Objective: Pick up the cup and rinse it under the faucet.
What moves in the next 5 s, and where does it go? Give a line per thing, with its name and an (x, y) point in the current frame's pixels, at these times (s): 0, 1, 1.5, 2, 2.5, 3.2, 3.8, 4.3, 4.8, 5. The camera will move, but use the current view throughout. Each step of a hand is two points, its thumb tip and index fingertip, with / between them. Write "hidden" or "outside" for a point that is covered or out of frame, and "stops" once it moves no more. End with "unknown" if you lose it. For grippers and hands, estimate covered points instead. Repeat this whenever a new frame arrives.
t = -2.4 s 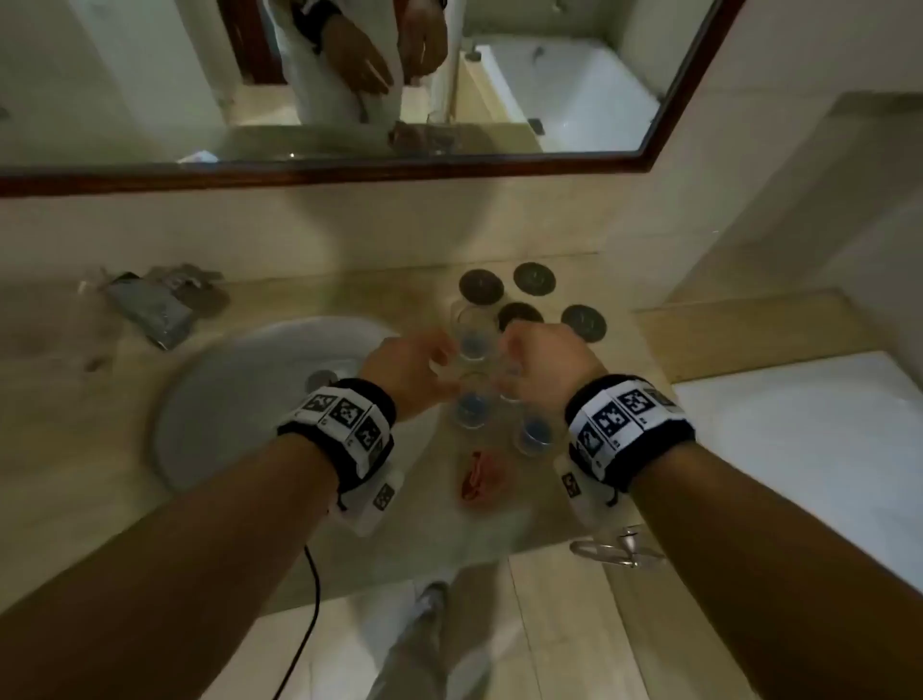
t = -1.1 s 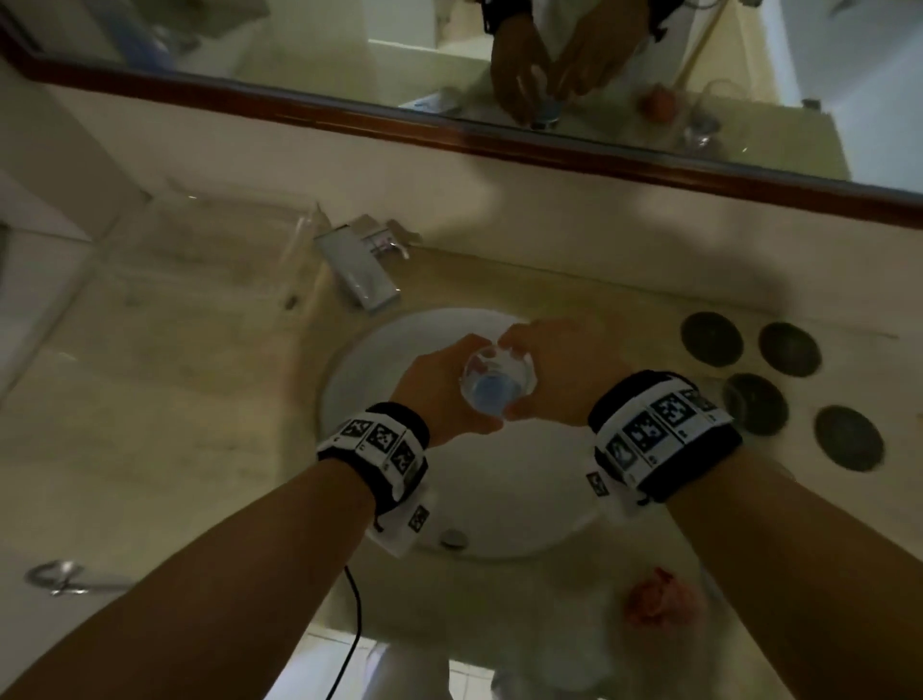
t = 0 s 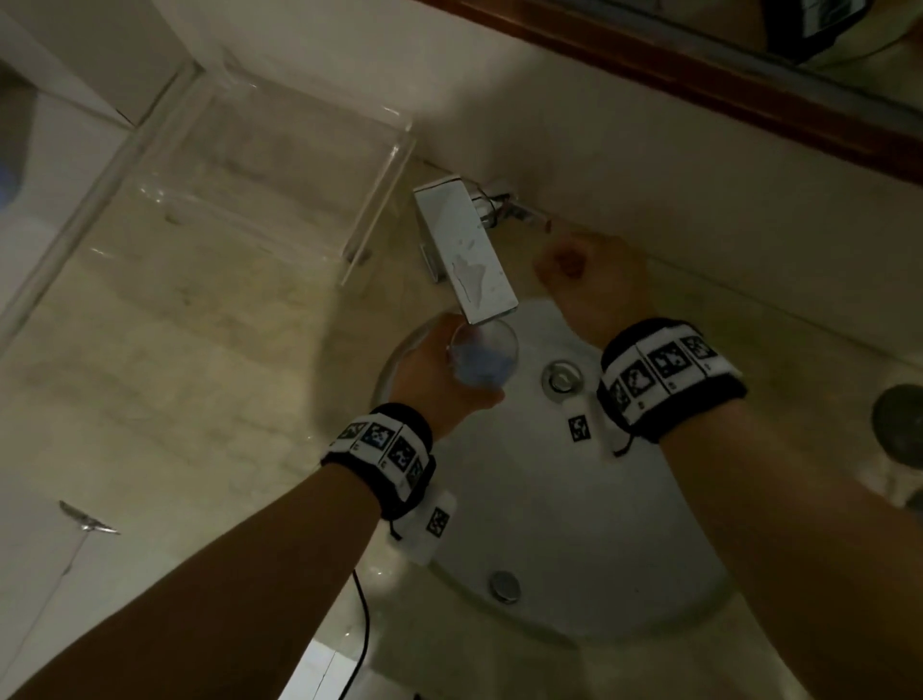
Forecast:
clear drinking glass: (483, 354) (487, 360) (496, 399) (491, 362) (489, 363) (492, 354) (486, 391) (480, 405) (517, 428) (594, 471)
left hand: (504, 393)/(472, 327) (500, 383)/(480, 355) (501, 344)/(478, 404) (494, 351)/(487, 345) (497, 370)/(486, 347) (497, 386)/(489, 323) (499, 342)/(492, 368) (494, 355)/(480, 388) (551, 380)/(523, 409) (651, 451)/(604, 448)
right hand: (538, 264)/(540, 264) (488, 384)/(499, 348) (501, 356)/(513, 396) (487, 341)/(495, 353) (503, 380)/(503, 356) (504, 390)/(506, 339) (542, 273)/(555, 233) (530, 257)/(534, 228) (572, 377)/(598, 354) (661, 445)/(683, 424)

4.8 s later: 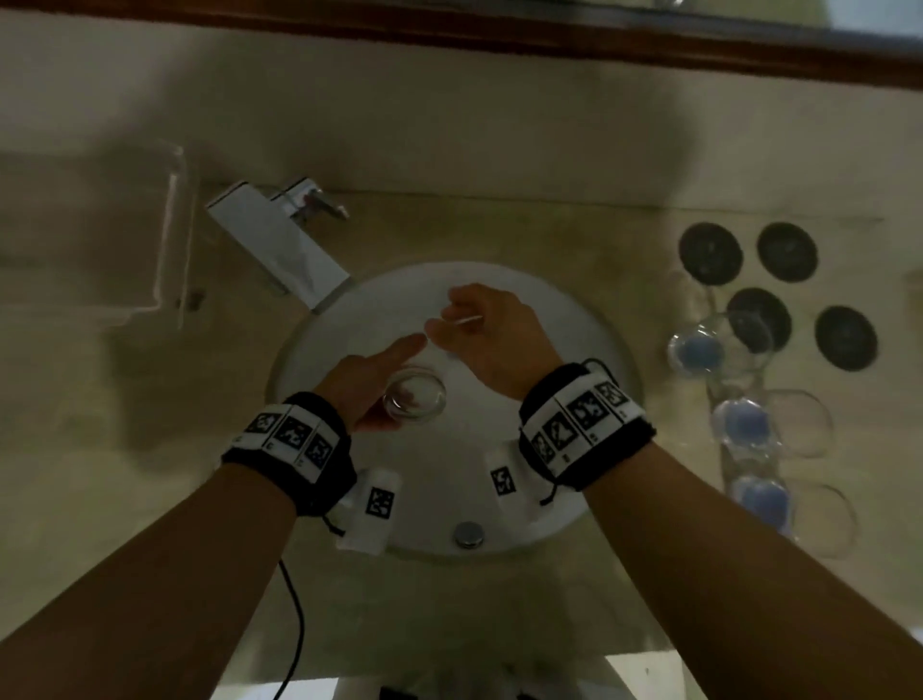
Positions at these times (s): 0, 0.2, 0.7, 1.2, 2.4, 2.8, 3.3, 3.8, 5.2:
clear drinking glass: (415, 391) (498, 396) (706, 419) (724, 428) hidden hidden hidden hidden (662, 367)
clear drinking glass: (717, 346) (717, 346) (717, 346) (707, 334) (381, 342) (363, 339) (360, 334) (359, 334) (371, 338)
left hand: (420, 333)/(413, 372) (521, 353)/(491, 371) (711, 472)/(697, 390) (743, 476)/(704, 391) (418, 367)/(354, 313) (393, 364)/(340, 320) (394, 345)/(340, 311) (385, 345)/(339, 316) (371, 331)/(354, 321)
right hand: (425, 319)/(447, 293) (518, 341)/(534, 319) (751, 367)/(779, 334) (712, 360)/(738, 308) (342, 233)/(367, 216) (346, 182)/(349, 191) (392, 360)/(356, 303) (365, 373)/(352, 303) (378, 340)/(368, 318)

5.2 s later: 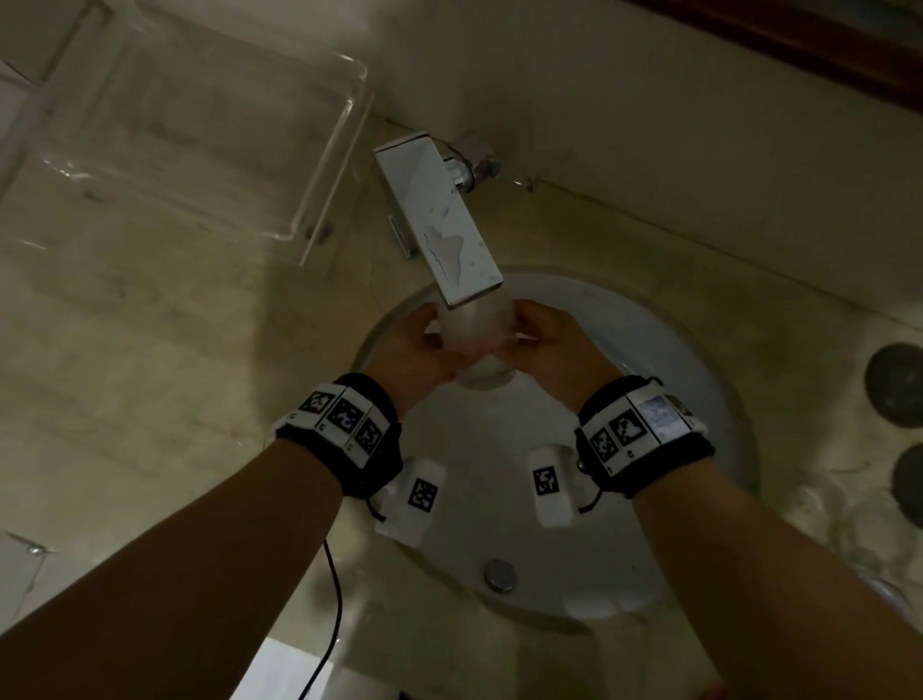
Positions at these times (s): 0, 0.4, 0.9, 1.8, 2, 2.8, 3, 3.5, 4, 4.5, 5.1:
clear drinking glass: (479, 336) (477, 333) (477, 331) (489, 401) (513, 398) (833, 472) (831, 476) (852, 482) (853, 494) stops
clear drinking glass: (887, 589) (887, 589) (887, 589) (887, 589) (887, 589) (887, 589) (876, 600) (859, 591) outside (576, 368) (475, 348)
left hand: (489, 337)/(470, 315) (491, 341)/(472, 305) (495, 364)/(474, 303) (498, 347)/(484, 388) (525, 379)/(506, 390) (861, 554)/(879, 457) (855, 550)/(881, 464) (874, 554)/(908, 465) (919, 588)/outside (597, 447)/(585, 339) (505, 389)/(469, 318)
right hand: (489, 345)/(485, 316) (491, 376)/(488, 304) (490, 366)/(490, 307) (503, 249)/(512, 198) (526, 327)/(552, 288) outside outside (911, 675)/outside outside (553, 383)/(606, 306) (506, 182)/(526, 190)

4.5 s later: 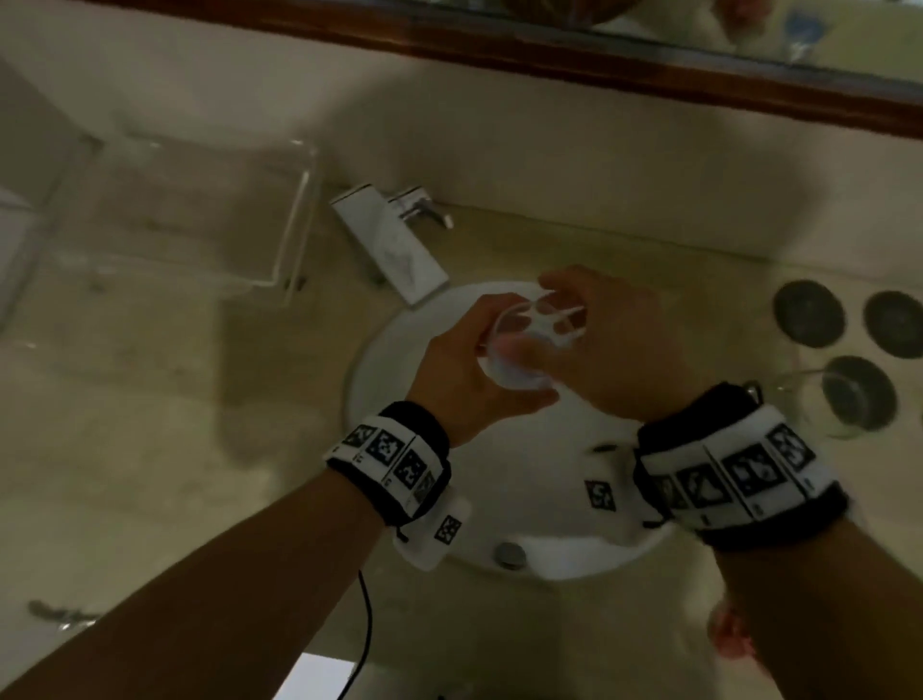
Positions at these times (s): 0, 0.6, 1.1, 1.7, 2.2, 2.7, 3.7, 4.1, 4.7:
clear drinking glass: (531, 343) (443, 348) (448, 337) (450, 338) (458, 380) (449, 354) (444, 339) (448, 336) (448, 359)
left hand: (554, 395)/(527, 312) (474, 368)/(435, 322) (482, 354)/(437, 315) (454, 328)/(444, 314) (436, 334)/(440, 371) (435, 340)/(445, 339) (455, 369)/(434, 318) (465, 365)/(438, 317) (441, 324)/(451, 347)
right hand: (502, 341)/(534, 280) (443, 208)/(461, 213) (463, 384)/(453, 317) (443, 352)/(458, 322) (442, 335)/(466, 392) (439, 331)/(449, 335) (456, 378)/(455, 322) (458, 375)/(459, 324) (444, 329)/(459, 364)

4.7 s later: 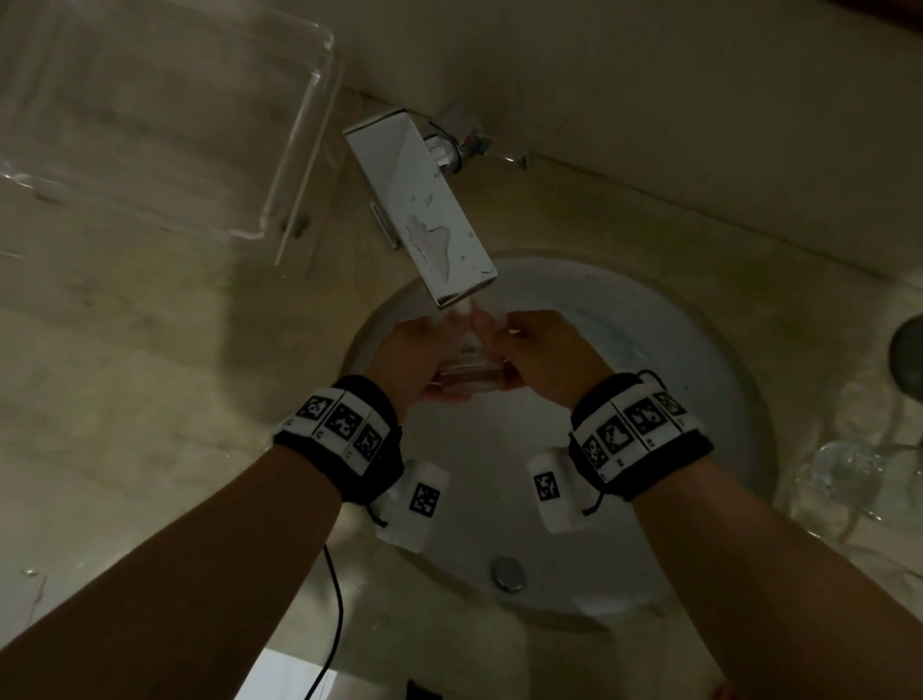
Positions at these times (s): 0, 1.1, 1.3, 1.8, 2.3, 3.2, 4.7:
clear drinking glass: (470, 354) (474, 399) (490, 407) (696, 528) (710, 611) (742, 651) (742, 651)
clear drinking glass: hidden hidden outside outside (859, 652) outside (470, 319)
left hand: (469, 311)/(475, 336) (489, 333)/(469, 381) (511, 343)/(485, 395) (789, 621)/(737, 510) outside/(786, 640) outside (498, 367)/(457, 297)
right hand: (472, 319)/(482, 356) (511, 275)/(525, 242) (519, 364)/(537, 411) (866, 591)/(869, 566) outside outside (484, 395)/(486, 302)

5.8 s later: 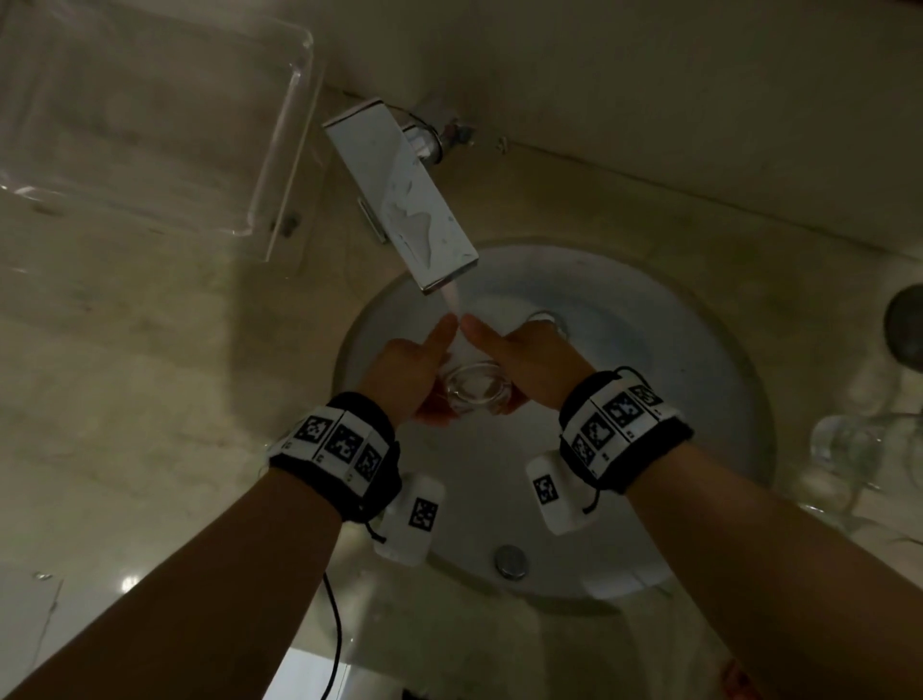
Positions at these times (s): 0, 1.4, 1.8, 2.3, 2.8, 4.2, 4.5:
clear drinking glass: (475, 377) (462, 318) (466, 355) (461, 325) (448, 316) (631, 502) (720, 615)
chrome faucet lever: (479, 139) (479, 139) (479, 139) (479, 139) (479, 139) (495, 177) (495, 177)
left hand: (455, 312)/(461, 364) (470, 330)/(453, 296) (459, 300)/(472, 341) (475, 314)/(478, 302) (489, 352)/(457, 285) (627, 502)/(619, 447) (687, 618)/(683, 522)
right hand: (459, 320)/(489, 383) (454, 347)/(476, 294) (460, 295)/(468, 352) (471, 307)/(467, 320) (485, 206)/(504, 160) (727, 482)/(738, 443) outside

